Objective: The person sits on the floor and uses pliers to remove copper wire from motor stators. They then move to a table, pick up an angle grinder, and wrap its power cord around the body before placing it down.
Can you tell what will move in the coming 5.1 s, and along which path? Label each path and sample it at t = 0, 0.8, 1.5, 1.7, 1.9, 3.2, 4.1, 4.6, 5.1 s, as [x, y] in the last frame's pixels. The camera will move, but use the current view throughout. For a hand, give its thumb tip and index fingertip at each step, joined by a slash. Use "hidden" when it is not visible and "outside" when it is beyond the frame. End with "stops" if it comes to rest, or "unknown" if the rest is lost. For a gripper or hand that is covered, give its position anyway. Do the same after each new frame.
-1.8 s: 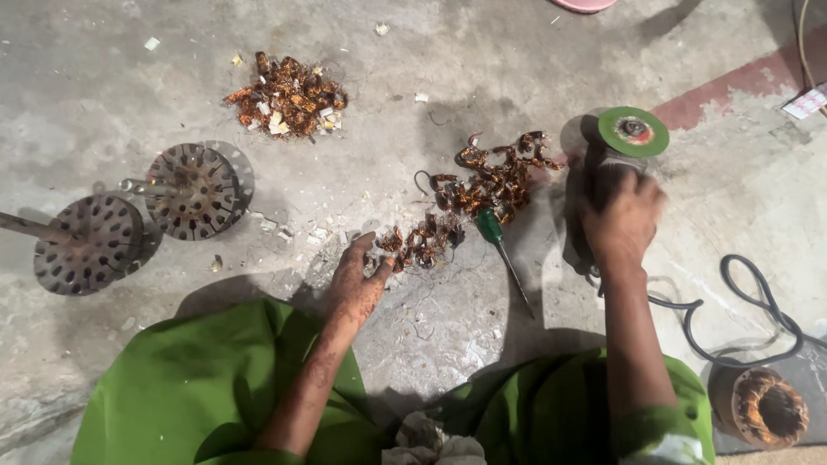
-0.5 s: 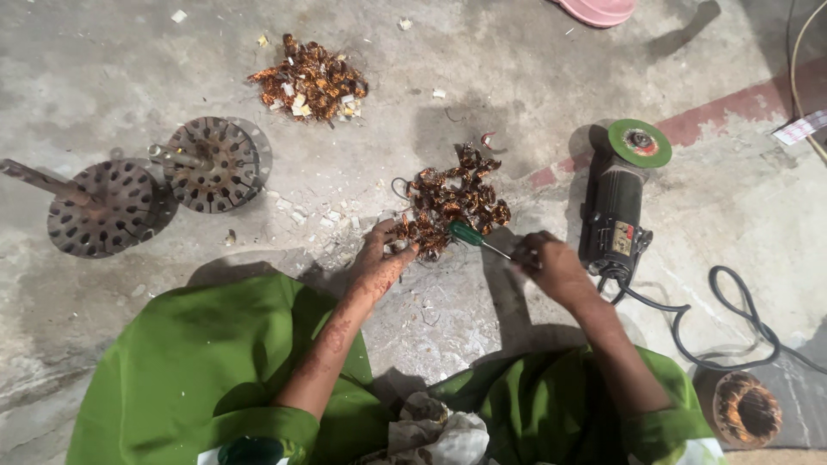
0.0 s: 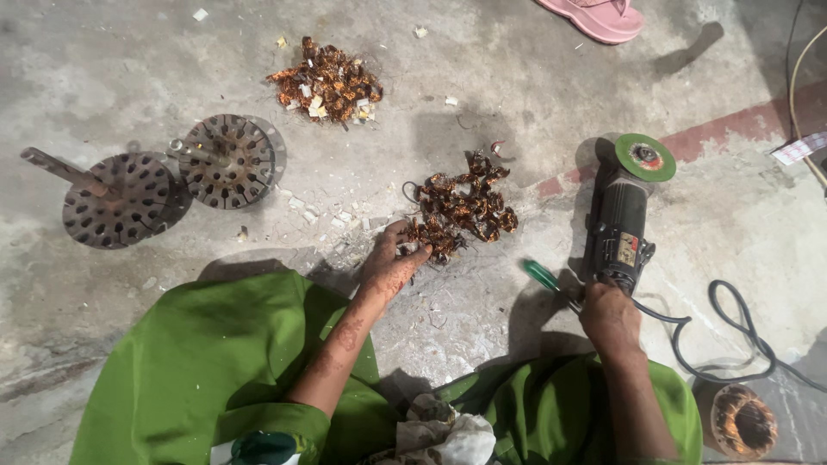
green-handled screwdriver: [558, 289] [575, 291] stops
bunch of dark copper wire scraps: [459, 211] [444, 230] [447, 226] [444, 226] [443, 226] [441, 173] [460, 196] [419, 154] [445, 121]
left hand: [433, 253]/[405, 222] [399, 220]/[395, 221] [429, 223]/[418, 248] [443, 235]/[419, 249] [432, 229]/[408, 254] [422, 238]/[407, 214] [424, 242]/[400, 210] [442, 248]/[430, 209] [420, 244]/[421, 245]
right hand: [580, 291]/[586, 287] [421, 245]/[440, 202] [405, 273]/[428, 211] [416, 253]/[426, 211] [426, 248]/[431, 219] [433, 182]/[446, 167] [451, 217]/[470, 193] [424, 168]/[415, 138] [430, 133]/[441, 122]

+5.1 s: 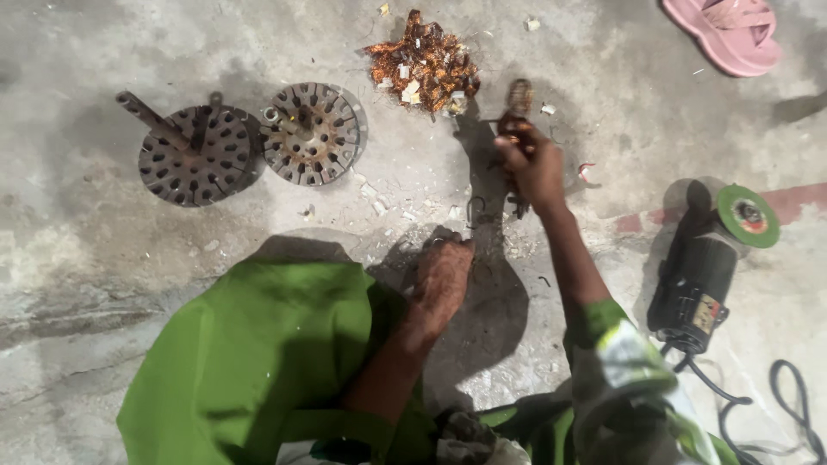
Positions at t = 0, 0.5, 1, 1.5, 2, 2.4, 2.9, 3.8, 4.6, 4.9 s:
bunch of dark copper wire scraps: [517, 136] [518, 180] [528, 179] [532, 237] [563, 197] [606, 104] [568, 107] [585, 128] stops
lighter metal stator with shaft: [310, 133] [310, 133] [310, 133] [310, 133] [310, 133] [310, 133] [310, 133] [310, 133] [324, 143] [446, 141]
left hand: [458, 253]/[458, 254] [480, 249]/[476, 244] [487, 222]/[480, 210] [511, 245]/[520, 230] [479, 217]/[474, 196] [491, 255]/[487, 235] [491, 260]/[490, 240] [525, 245]/[513, 238] [532, 246]/[517, 238] [515, 306]/[506, 296]
right hand: [498, 144]/[509, 134] [502, 197]/[530, 171] [510, 182]/[524, 175] [539, 221]/[514, 214] [555, 189]/[555, 184] [580, 108]/[606, 81] [535, 143]/[585, 96] [304, 167]/[318, 89] [325, 137]/[342, 133] [496, 113]/[479, 123]

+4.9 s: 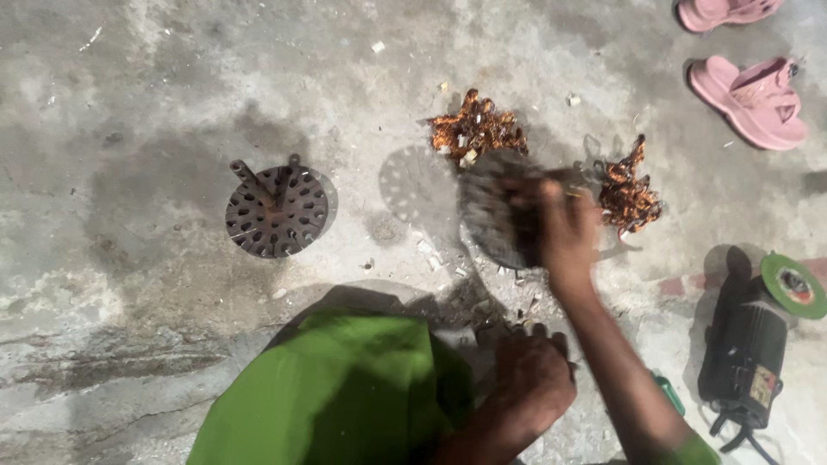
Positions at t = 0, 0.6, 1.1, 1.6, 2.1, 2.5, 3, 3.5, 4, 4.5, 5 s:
lighter metal stator with shaft: [507, 209] [529, 273] [535, 255] [548, 269] [553, 266] [548, 292] [497, 267] [497, 272] [497, 270] [501, 266] [512, 272]
dark metal pliers: hidden hidden hidden hidden hidden hidden hidden [687, 403] [675, 403] [672, 415] [668, 427]
left hand: [559, 367]/[549, 355] [495, 238]/[507, 242] [486, 228]/[481, 225] [480, 225]/[513, 226] [483, 224]/[504, 219] [487, 233]/[509, 237] [451, 217]/[472, 213] [452, 221]/[464, 219] [455, 219]/[470, 215] [467, 215]/[477, 212] [481, 217]/[493, 218]
right hand: [550, 184]/[530, 190] [608, 301]/[612, 262] [567, 288]/[568, 264] [543, 305]/[555, 275] [549, 305]/[550, 300] [546, 330]/[556, 325] [624, 400]/[651, 359] [668, 390]/[701, 400] [646, 406]/[665, 414] [685, 431]/[673, 443] [628, 456]/[644, 431]

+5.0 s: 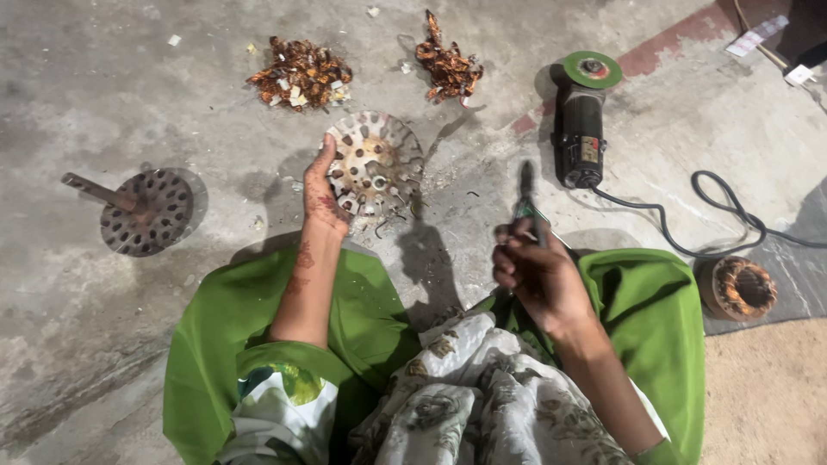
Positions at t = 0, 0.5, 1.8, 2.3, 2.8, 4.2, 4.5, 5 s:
lighter metal stator with shaft: [371, 164] [375, 168] [357, 200] [354, 212] [348, 211] [358, 210] stops
dark metal pliers: [527, 213] [426, 235] [418, 243] [427, 257] [476, 238] [400, 262] stops
left hand: [329, 136]/[350, 137] [337, 140]/[353, 145] [344, 168]/[342, 176] [350, 174]/[333, 179] [341, 177]/[321, 180] [356, 174]/[337, 173] stops
right hand: [511, 251]/[515, 227] [462, 273]/[440, 256] [425, 259]/[425, 276] [432, 280]/[433, 288] [481, 235]/[468, 255] [416, 267]/[410, 290] [414, 263]/[403, 286] [409, 258]/[395, 281]

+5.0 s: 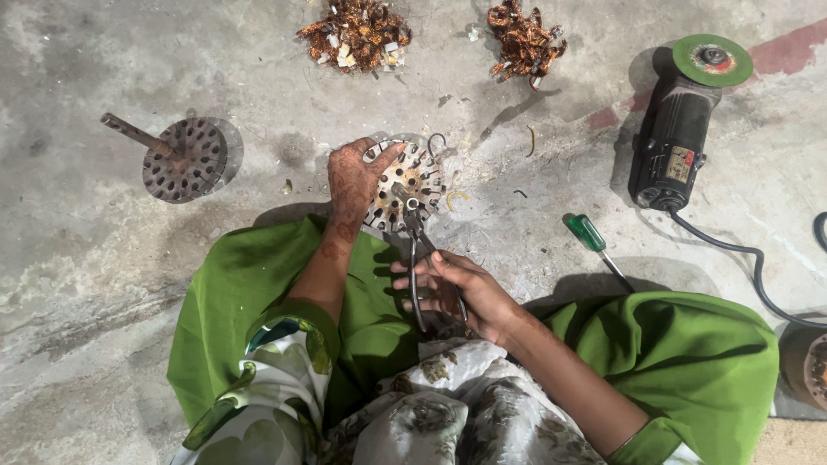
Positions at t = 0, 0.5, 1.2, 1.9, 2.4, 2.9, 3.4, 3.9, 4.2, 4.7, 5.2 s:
dark metal pliers: [425, 256] [424, 257] [462, 247] [441, 258] [421, 254] [424, 247] [425, 253] [420, 257] [428, 250] [420, 246] [431, 243]
right hand: [436, 251]/[418, 272] [438, 241]/[416, 261] [480, 254]/[459, 281] [443, 288]/[419, 256] [426, 280]/[400, 252] [422, 264]/[403, 255] [425, 282]/[411, 268] [440, 293]/[414, 271] [434, 266]/[413, 260] [428, 260]/[408, 255] [423, 246]/[413, 258]

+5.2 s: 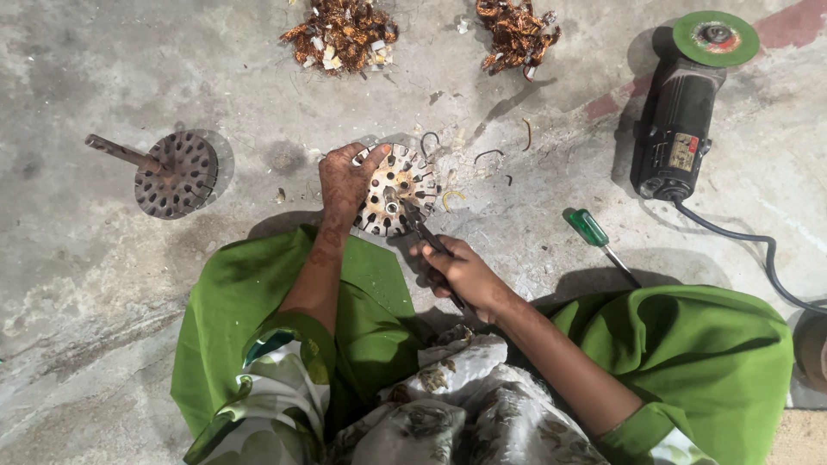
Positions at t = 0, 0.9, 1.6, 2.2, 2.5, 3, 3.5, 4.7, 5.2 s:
lighter metal stator with shaft: [393, 190] [380, 180] [395, 183] [294, 130] [296, 130] [289, 127] stops
dark rusty stator with shaft: [176, 174] [176, 174] [176, 174] [176, 174] [176, 174] [176, 174] [166, 166] [419, 198] [418, 197]
dark metal pliers: [430, 242] [458, 329] [512, 214] [519, 204] [514, 200] [522, 196] [508, 197] [508, 217] [459, 220]
left hand: [388, 150]/[375, 153] [370, 140]/[360, 143] [394, 146]/[382, 146] [245, 132]/[276, 136] [262, 123]/[278, 140] [119, 84]/[73, 107] [146, 134]/[143, 134] [417, 152]/[427, 156] [408, 143]/[430, 142]
right hand: [422, 245]/[413, 257] [461, 362]/[442, 363] [515, 217]/[496, 214] [524, 205]/[501, 205] [522, 204]/[500, 202] [526, 210]/[507, 202] [512, 209]/[495, 203] [511, 222]/[496, 236] [469, 226]/[448, 231]

